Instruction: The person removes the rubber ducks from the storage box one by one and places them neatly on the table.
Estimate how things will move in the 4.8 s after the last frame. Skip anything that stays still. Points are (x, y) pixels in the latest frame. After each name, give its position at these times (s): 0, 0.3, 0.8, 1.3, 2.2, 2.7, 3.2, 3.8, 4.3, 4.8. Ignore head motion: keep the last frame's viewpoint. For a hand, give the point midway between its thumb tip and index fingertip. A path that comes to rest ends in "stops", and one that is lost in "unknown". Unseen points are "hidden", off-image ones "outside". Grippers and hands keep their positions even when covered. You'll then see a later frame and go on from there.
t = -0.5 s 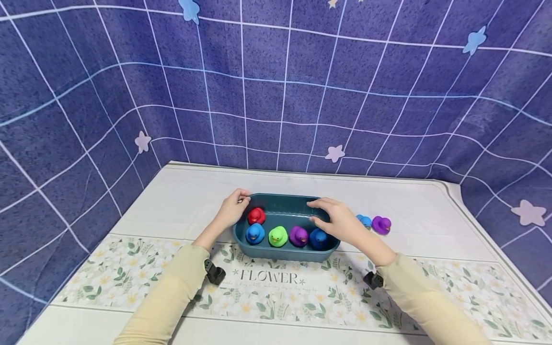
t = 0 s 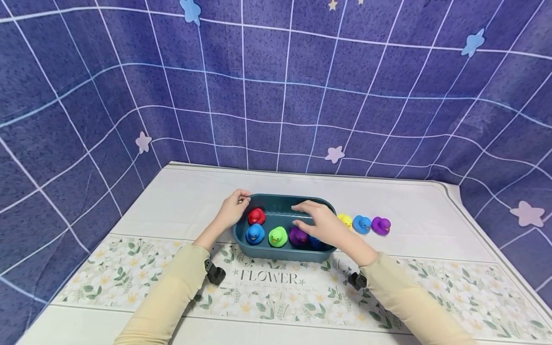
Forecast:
red rubber duck: (256, 217) (256, 217) (256, 217) (256, 217) (255, 216) (259, 219) (262, 221) (262, 217) (264, 214) (270, 215)
right hand: (287, 215) (277, 213) (266, 211) (253, 211) (249, 214) (253, 218) (255, 221) (254, 215) (257, 212) (263, 214)

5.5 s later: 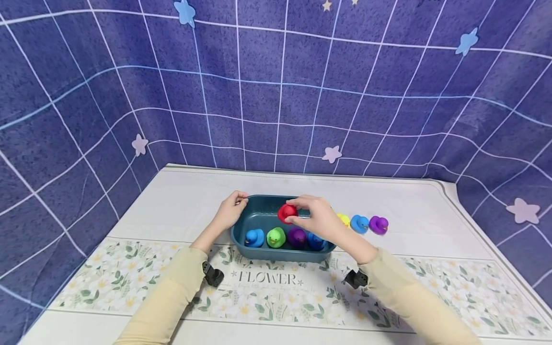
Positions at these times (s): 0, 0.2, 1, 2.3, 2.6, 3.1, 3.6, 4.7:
red rubber duck: (287, 213) (294, 213) (321, 211) (355, 213) (363, 215) (375, 214) (386, 216) (399, 221)
right hand: (280, 212) (287, 211) (315, 209) (352, 210) (359, 213) (372, 213) (383, 214) (399, 218)

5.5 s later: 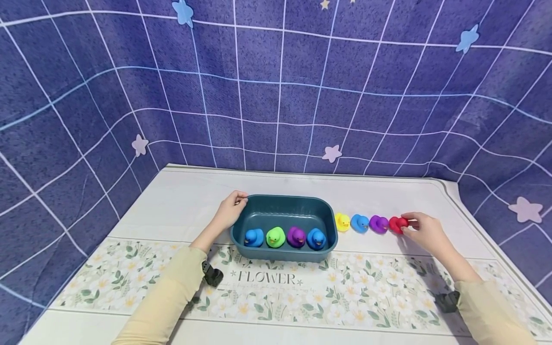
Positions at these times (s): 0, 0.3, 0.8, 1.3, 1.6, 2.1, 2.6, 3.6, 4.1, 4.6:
right hand: (397, 222) (397, 223) (395, 219) (384, 212) (375, 212) (357, 215) (338, 214) (312, 226) (307, 231) (308, 236)

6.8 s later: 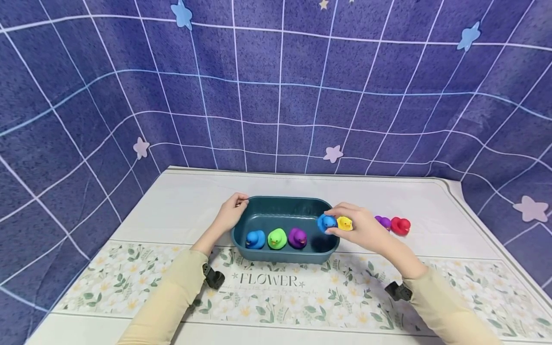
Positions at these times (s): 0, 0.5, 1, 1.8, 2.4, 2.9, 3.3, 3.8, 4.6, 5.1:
blue rubber duck: (327, 223) (337, 225) (346, 226) (350, 238) (348, 242) stops
right hand: (320, 224) (332, 226) (342, 227) (343, 237) (342, 241) (342, 242) (342, 243) (341, 236) (322, 225) (306, 226)

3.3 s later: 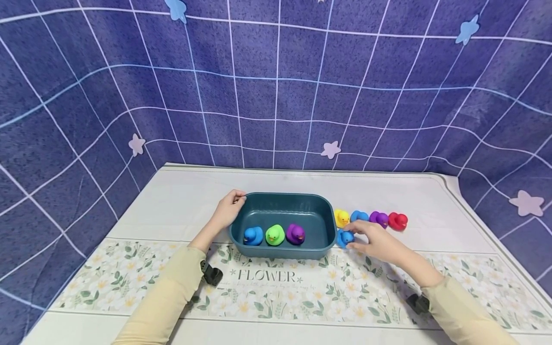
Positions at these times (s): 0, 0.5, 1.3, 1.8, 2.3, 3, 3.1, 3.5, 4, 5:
right hand: (339, 239) (339, 232) (319, 221) (303, 223) (291, 228) (286, 234) stops

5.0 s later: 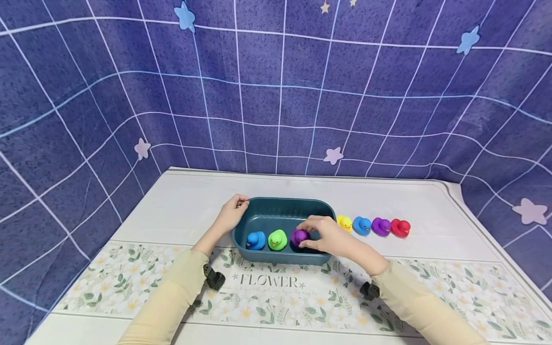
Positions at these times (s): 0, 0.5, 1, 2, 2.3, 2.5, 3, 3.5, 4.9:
purple rubber duck: (300, 238) (303, 234) (309, 233) (328, 231) (335, 231) (338, 231) (343, 232) (351, 232) (367, 245)
right hand: (293, 239) (295, 233) (301, 231) (322, 231) (328, 231) (331, 232) (338, 232) (346, 232) (361, 244)

